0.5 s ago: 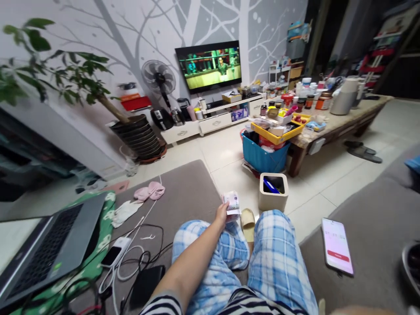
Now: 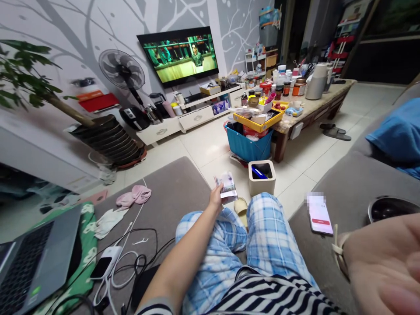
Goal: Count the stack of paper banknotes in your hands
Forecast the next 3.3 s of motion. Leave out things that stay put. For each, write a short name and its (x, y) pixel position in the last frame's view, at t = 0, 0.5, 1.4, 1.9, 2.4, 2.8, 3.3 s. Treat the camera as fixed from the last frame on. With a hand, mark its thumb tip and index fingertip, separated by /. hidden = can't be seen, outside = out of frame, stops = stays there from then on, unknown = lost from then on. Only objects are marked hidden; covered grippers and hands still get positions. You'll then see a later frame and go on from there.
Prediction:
left hand: (223, 184)/(224, 185) (229, 176)/(231, 179) (232, 182)/(233, 181) (232, 180)/(234, 179) (229, 182)/(232, 182) (233, 183)/(234, 182) (230, 181)/(233, 182)

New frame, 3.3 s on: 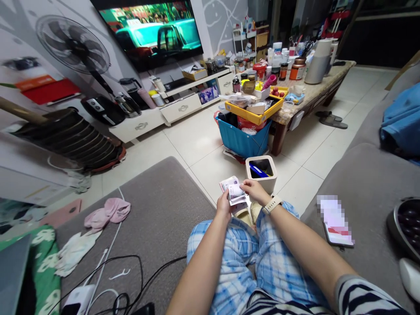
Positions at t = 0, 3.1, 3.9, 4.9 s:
stack of paper banknotes: (234, 192) (224, 202) (242, 184) (238, 188)
left hand: (229, 188)/(233, 188) (222, 197)/(226, 199) (237, 181)/(240, 183) (233, 186)/(236, 186)
right hand: (239, 186)/(242, 189) (225, 202)/(233, 203) (250, 181)/(250, 184) (245, 181)/(245, 186)

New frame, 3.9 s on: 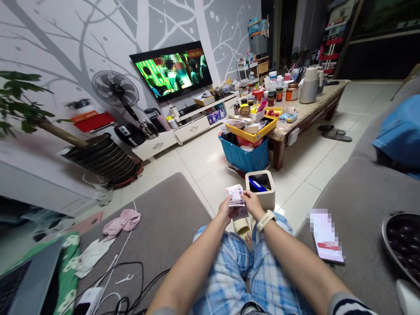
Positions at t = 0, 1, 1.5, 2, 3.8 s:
right hand: (241, 194)/(242, 197) (237, 195)/(238, 200) (237, 205)/(240, 194) (232, 212)/(237, 192) (239, 196)/(243, 198)

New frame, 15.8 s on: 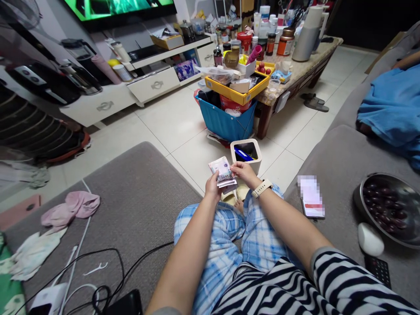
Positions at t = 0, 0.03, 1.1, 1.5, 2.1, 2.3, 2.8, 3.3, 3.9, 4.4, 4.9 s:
stack of paper banknotes: (222, 172) (222, 172) (222, 173) (222, 173) (223, 175) (221, 177) (220, 183) (219, 178) (220, 172) (221, 175) (217, 173)
left hand: (219, 170)/(222, 170) (219, 171)/(222, 170) (217, 171)/(220, 170) (218, 171)/(221, 171) (222, 174)/(222, 171) (220, 175)/(221, 173) (217, 178)/(220, 179) (215, 175)/(219, 175) (213, 169)/(219, 170) stops
right hand: (229, 167)/(232, 170) (229, 167)/(233, 170) (229, 168)/(232, 171) (229, 165)/(232, 170) (228, 166)/(233, 172) (226, 169)/(230, 174) (225, 176)/(227, 179) (224, 174)/(226, 176) (225, 169)/(226, 170) stops

